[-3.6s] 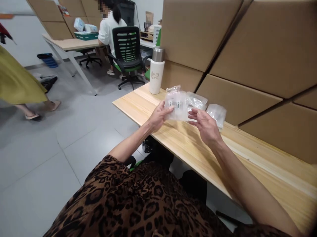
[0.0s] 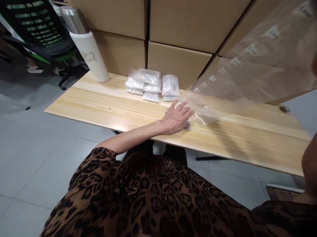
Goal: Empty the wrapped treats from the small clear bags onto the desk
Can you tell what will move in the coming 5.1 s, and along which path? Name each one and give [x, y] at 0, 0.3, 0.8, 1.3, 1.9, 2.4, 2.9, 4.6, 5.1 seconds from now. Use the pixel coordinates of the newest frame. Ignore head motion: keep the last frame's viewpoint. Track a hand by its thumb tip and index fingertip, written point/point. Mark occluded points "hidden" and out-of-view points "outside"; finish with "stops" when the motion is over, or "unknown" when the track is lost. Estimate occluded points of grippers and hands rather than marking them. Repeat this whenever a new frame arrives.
clear plastic bag: [136, 79] [136, 79] [136, 79] [136, 81] [123, 80] [151, 93] [147, 98] hidden hidden
left hand: [184, 120]/[193, 113] [184, 128]/[185, 121] [168, 112]/[169, 109] [133, 81]/[131, 82] [127, 90]/[127, 91] [162, 105]/[153, 93] [148, 88]/[158, 93] [135, 95]/[129, 91] [137, 95]/[132, 91]

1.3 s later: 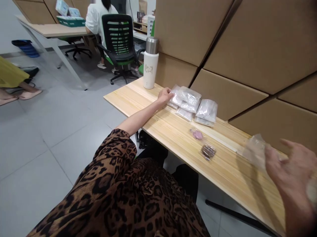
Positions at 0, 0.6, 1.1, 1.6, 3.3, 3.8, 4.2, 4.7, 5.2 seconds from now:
clear plastic bag: [176, 95] [175, 93] [196, 111] [195, 114] hidden hidden hidden [296, 178] [296, 178]
clear plastic bag: [191, 96] [191, 96] [191, 96] [191, 96] [191, 96] [191, 96] [191, 96] [186, 86] [198, 107]
left hand: [173, 94]/[172, 94] [172, 100]/[170, 101] [198, 124]/[191, 110] [191, 104]/[198, 112] [173, 106]/[169, 101] [175, 107]/[172, 102] [183, 102]/[179, 95] [178, 95]/[184, 89] [191, 115]/[197, 113]
right hand: [269, 141]/[269, 126] [174, 109]/[177, 105] [199, 111]/[198, 121] [196, 103]/[201, 113] unknown

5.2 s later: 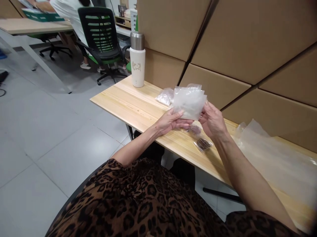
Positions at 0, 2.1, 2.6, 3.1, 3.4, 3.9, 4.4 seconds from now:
clear plastic bag: [189, 103] hidden hidden hidden [290, 164] stops
clear plastic bag: [199, 103] [199, 103] [199, 103] [199, 103] [199, 103] [202, 103] [203, 118]
left hand: [183, 111]/[189, 109] [186, 122]/[176, 106] [187, 124]/[179, 106] [190, 125]/[183, 109] [192, 125]/[184, 111] [190, 122]/[183, 110] [192, 121]/[198, 112]

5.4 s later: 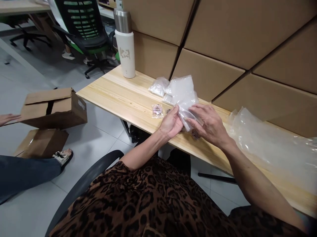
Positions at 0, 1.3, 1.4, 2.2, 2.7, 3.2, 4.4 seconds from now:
clear plastic bag: [184, 99] [235, 58] [243, 72] [270, 119] [283, 142] [274, 142] [262, 140]
left hand: [178, 104]/[186, 97] [177, 98]/[180, 102] [175, 99]/[178, 99] [176, 104]/[175, 97] [170, 104]/[167, 96] [172, 108]/[168, 99] [167, 89]/[173, 91]
right hand: [187, 119]/[186, 111] [265, 46]/[269, 62] unknown

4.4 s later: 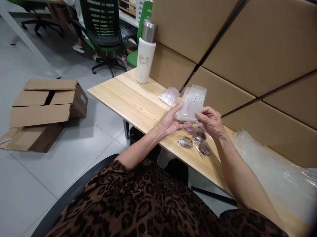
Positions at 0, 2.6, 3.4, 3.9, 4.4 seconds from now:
clear plastic bag: [192, 103] [302, 186] stops
clear plastic bag: [199, 112] [199, 112] [199, 113] [204, 110] [230, 105]
left hand: [183, 102]/[186, 105] [182, 115]/[176, 100] [187, 118]/[182, 103] [188, 117]/[183, 102] unknown
right hand: [195, 113]/[200, 113] [261, 132]/[253, 133] [205, 108]/[204, 111] [212, 105]/[209, 106] [250, 92]/[244, 99]

